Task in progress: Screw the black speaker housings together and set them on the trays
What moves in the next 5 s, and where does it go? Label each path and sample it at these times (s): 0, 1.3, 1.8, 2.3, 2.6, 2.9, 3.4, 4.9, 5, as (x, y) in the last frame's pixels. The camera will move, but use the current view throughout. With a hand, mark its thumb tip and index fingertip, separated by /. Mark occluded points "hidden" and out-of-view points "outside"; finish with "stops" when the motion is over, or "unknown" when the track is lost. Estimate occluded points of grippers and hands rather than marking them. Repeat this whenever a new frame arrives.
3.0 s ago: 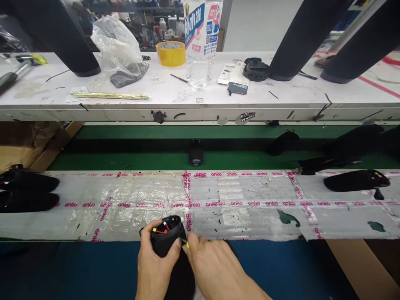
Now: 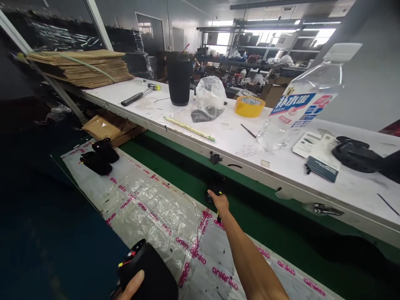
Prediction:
black cylindrical speaker housing: (216, 187) (193, 228) stops
yellow and black utility knife: (220, 194) hidden hidden hidden outside outside outside outside outside

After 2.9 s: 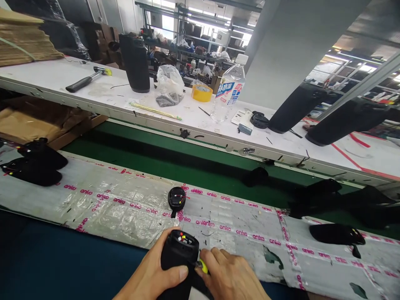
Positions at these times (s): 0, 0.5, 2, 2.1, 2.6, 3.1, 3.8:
black cylindrical speaker housing: (178, 264) (179, 268) (176, 266) (175, 266) (175, 270) (176, 276) (174, 271)
yellow and black utility knife: (203, 267) (202, 267) (218, 246) (217, 257) (202, 265) (202, 278) (224, 256)
left hand: (186, 267)/(184, 231) (188, 269)/(184, 235) (179, 256)/(186, 233) (179, 256)/(183, 230) (183, 262)/(182, 228) (188, 271)/(179, 230) (176, 231)/(183, 242)
right hand: (199, 263)/(203, 262) (199, 270)/(203, 272) (209, 247)/(209, 241) (211, 256)/(208, 251) (200, 267)/(200, 263) (217, 282)/(208, 279) (217, 255)/(212, 253)

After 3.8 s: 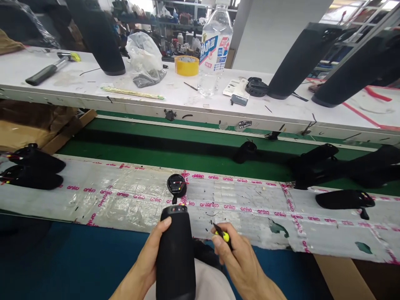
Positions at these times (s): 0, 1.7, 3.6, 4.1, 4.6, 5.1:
black cylindrical speaker housing: (176, 254) (183, 243) hidden hidden hidden hidden
yellow and black utility knife: (224, 236) (217, 231) hidden hidden hidden hidden
left hand: (174, 218)/(184, 226) (183, 227)/(186, 209) unknown
right hand: (216, 236)/(212, 234) (197, 240)/(206, 211) unknown

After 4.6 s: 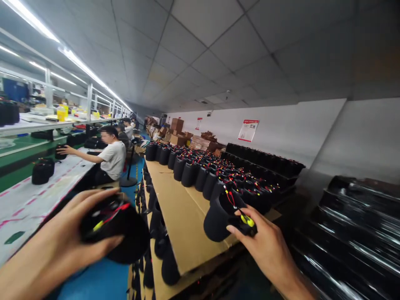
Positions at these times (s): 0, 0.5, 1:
black cylindrical speaker housing: (224, 215) (220, 206) (211, 194)
black cylindrical speaker housing: (117, 229) (196, 178) (198, 178)
yellow and black utility knife: (248, 221) (235, 203) (216, 186)
left hand: (140, 212)/(136, 184) (199, 175)/(197, 167) (202, 175)/(200, 168)
right hand: (230, 224)/(233, 213) (226, 207)/(226, 198) (214, 190)/(213, 185)

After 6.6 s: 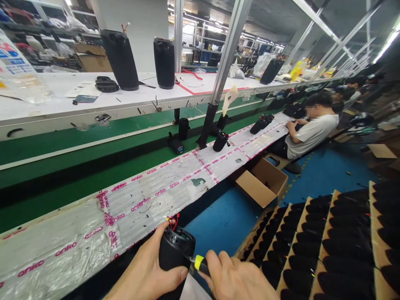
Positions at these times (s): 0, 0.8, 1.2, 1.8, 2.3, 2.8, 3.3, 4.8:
yellow and black utility knife: (199, 263) (197, 258) (199, 259) (199, 262) (206, 251) (203, 256) (198, 261) (196, 261)
black cylindrical speaker housing: (174, 262) (173, 264) (174, 266) (173, 271) (169, 270) (170, 272) (169, 276) (171, 272)
right hand: (209, 262)/(211, 265) (202, 265)/(206, 264) (203, 266)/(209, 267) (202, 269)/(209, 271) (208, 261)/(209, 261) (209, 262)/(210, 258) (202, 271)/(208, 273) (204, 268)/(206, 267)

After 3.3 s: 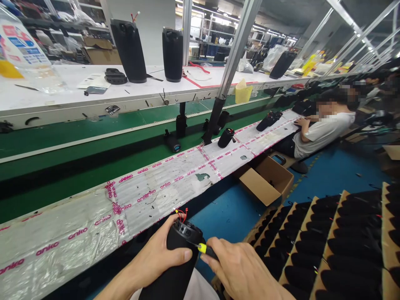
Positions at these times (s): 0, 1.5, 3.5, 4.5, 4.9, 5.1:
yellow and black utility knife: (203, 248) (201, 249) (198, 234) (200, 248) stops
black cylindrical speaker housing: (176, 260) (177, 256) (174, 243) (177, 254) stops
left hand: (192, 250)/(187, 218) (187, 248)/(177, 214) (181, 231)/(176, 206) (185, 251)/(174, 218) (188, 253)/(182, 221) (191, 253)/(185, 223)
right hand: (207, 256)/(213, 260) (209, 256)/(211, 255) (201, 242)/(199, 234) (203, 256)/(208, 257) (204, 255)/(209, 257) (203, 256)/(211, 258)

